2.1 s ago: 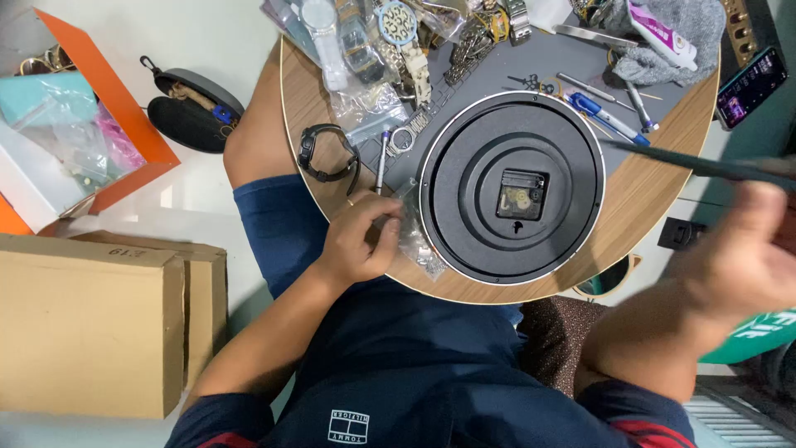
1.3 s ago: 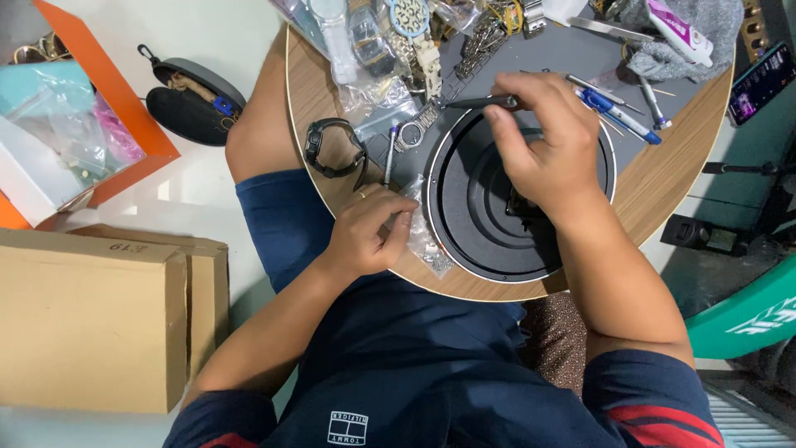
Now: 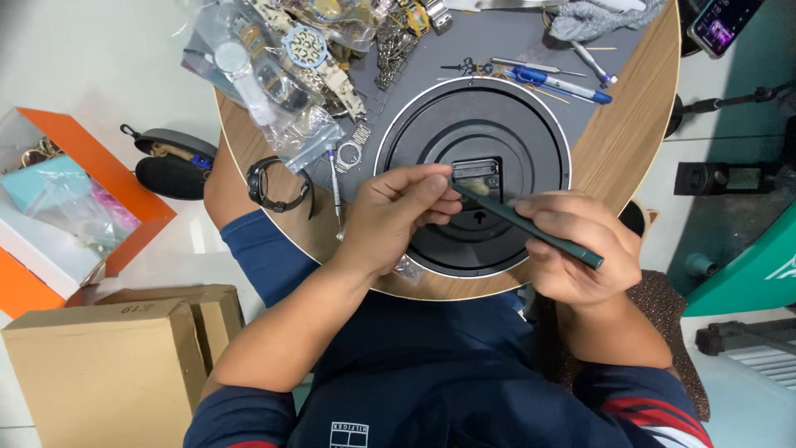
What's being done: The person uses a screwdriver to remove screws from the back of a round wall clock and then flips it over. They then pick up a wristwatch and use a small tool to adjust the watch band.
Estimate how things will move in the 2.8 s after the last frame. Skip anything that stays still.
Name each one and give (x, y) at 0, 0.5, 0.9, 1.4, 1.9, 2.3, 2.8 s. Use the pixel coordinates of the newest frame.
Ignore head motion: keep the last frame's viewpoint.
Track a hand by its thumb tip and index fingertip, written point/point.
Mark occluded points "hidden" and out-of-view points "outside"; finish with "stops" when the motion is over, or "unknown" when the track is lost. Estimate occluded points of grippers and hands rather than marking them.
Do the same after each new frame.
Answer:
dark green pen-shaped screwdriver: (525, 224) (545, 216) (531, 215) (501, 225) (493, 221) (503, 217) (497, 206)
left hand: (439, 182)/(449, 169) (423, 189)/(425, 168) (404, 177)/(424, 171) (402, 180)/(421, 212) (398, 203)/(417, 189) (405, 205)/(424, 189) (407, 196)/(423, 178)
right hand: (529, 242)/(538, 223) (551, 233)/(560, 215) (539, 230)/(547, 212) (528, 239)/(530, 225) (518, 238)/(521, 223) (529, 233)/(530, 215) (525, 216)/(526, 207)

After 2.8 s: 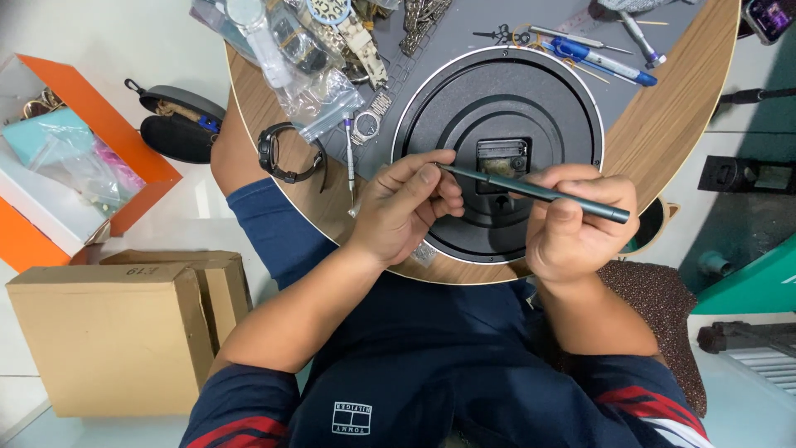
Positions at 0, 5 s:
dark green pen-shaped screwdriver: (532, 190) (538, 31)
left hand: (430, 173)/(449, 155) (544, 201)/(546, 132)
right hand: (565, 204)/(565, 194) (531, 26)/(570, 37)

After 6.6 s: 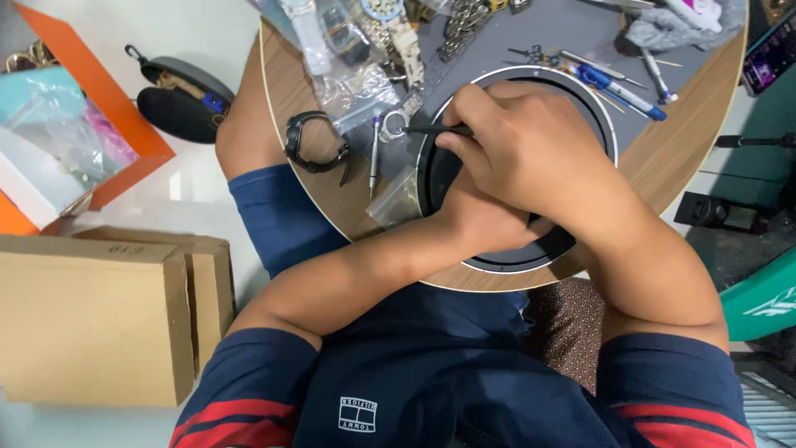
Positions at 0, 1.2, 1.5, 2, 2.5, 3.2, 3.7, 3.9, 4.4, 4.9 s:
dark green pen-shaped screwdriver: (458, 131) (569, 196) (575, 196) (569, 201) (554, 205) (499, 212) (591, 282) (601, 310) (580, 320) (566, 321)
left hand: (557, 200)/(555, 150) (466, 140)/(488, 146) (467, 150)/(478, 138) (465, 169)/(474, 164) (459, 194)/(462, 184) (461, 255)/(463, 219) (483, 261)/(486, 221) (492, 259)/(493, 212) (486, 266)/(504, 214) (484, 269)/(501, 214)
right hand: (443, 138)/(461, 119) (584, 219)/(611, 211) (597, 217)/(613, 208) (595, 214)/(608, 206) (597, 205)/(587, 204) (480, 211)/(500, 206) (598, 298)/(616, 298) (598, 320)/(615, 320) (569, 324)/(590, 324) (539, 324)/(577, 313)

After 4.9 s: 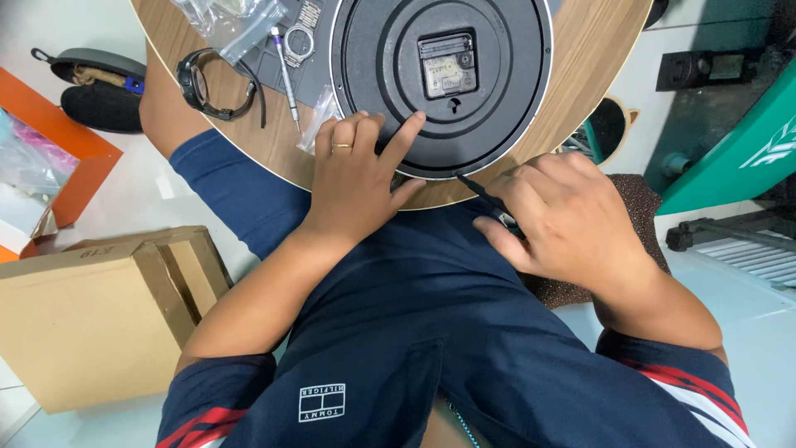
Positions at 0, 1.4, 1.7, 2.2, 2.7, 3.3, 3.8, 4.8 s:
dark green pen-shaped screwdriver: (500, 208) (495, 203) (495, 203) (498, 206) (488, 217) (493, 224) (493, 208) (480, 203)
left hand: (424, 182)/(418, 117) (422, 184)/(417, 117) (447, 187)/(437, 138) (460, 187)/(477, 177) (471, 210)/(480, 189) (454, 202)/(476, 194) (472, 213)/(482, 200) (450, 194)/(457, 180)
right hand: (474, 218)/(510, 197) (472, 202)/(530, 213) (473, 200)/(530, 216) (469, 223)/(489, 192) (481, 223)/(503, 214) (483, 237)/(483, 217) (479, 222)/(497, 210) (464, 215)/(483, 196)

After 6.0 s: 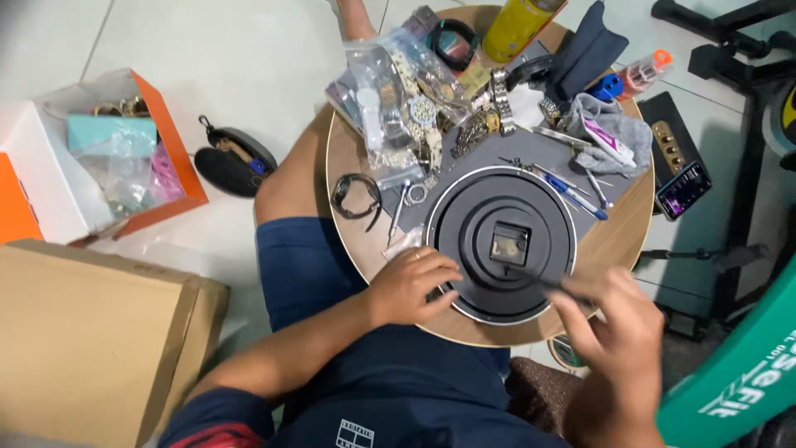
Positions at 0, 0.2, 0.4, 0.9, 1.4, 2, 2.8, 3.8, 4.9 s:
dark green pen-shaped screwdriver: (553, 286) (477, 223) (454, 206) (461, 206) (487, 209) (540, 245) (587, 259) (574, 253) (641, 283)
left hand: (456, 292)/(461, 278) (456, 291)/(456, 278) (454, 291)/(454, 279) (455, 291)/(456, 279) (414, 245)/(424, 254) (463, 214)/(472, 210) (517, 221)/(525, 190) (515, 236)/(522, 197) (590, 439)/outside
right hand: (550, 295)/(564, 289) (487, 234)/(496, 225) (447, 208)/(461, 204) (453, 208)/(461, 202) (498, 213)/(499, 207) (564, 255)/(565, 253) (607, 277)/(606, 275) (591, 273)/(592, 266) (646, 278)/(656, 291)

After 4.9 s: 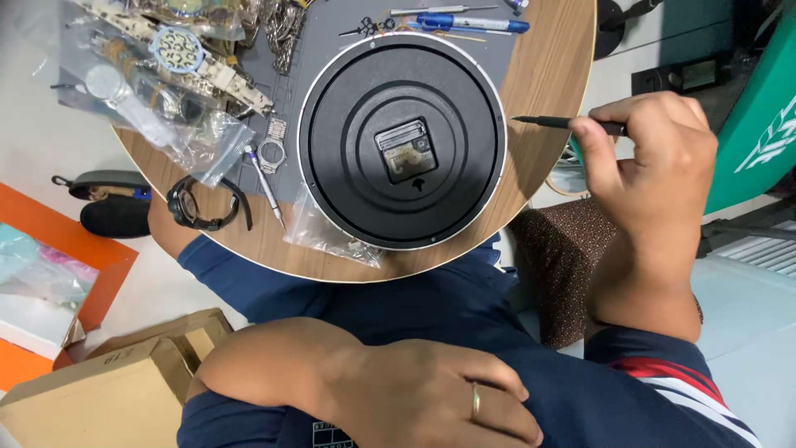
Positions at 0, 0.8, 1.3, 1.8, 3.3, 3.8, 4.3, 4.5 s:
dark green pen-shaped screwdriver: (575, 123) (563, 121) (542, 112) (549, 107) (549, 108) (543, 104) (476, 105) (312, 168)
left hand: outside (471, 244)/(491, 219) (445, 194)/(453, 160) (446, 193)/(451, 162) (446, 194)/(452, 162) (442, 209)/(446, 166) (433, 204)/(438, 162) (423, 193)/(424, 174)
right hand: (579, 113)/(599, 124) (553, 115)/(580, 119) (534, 118)/(580, 105) (536, 115)/(594, 100) (539, 117)/(579, 101) (543, 110)/(573, 96) (476, 117)/(505, 105) (317, 180)/(331, 160)

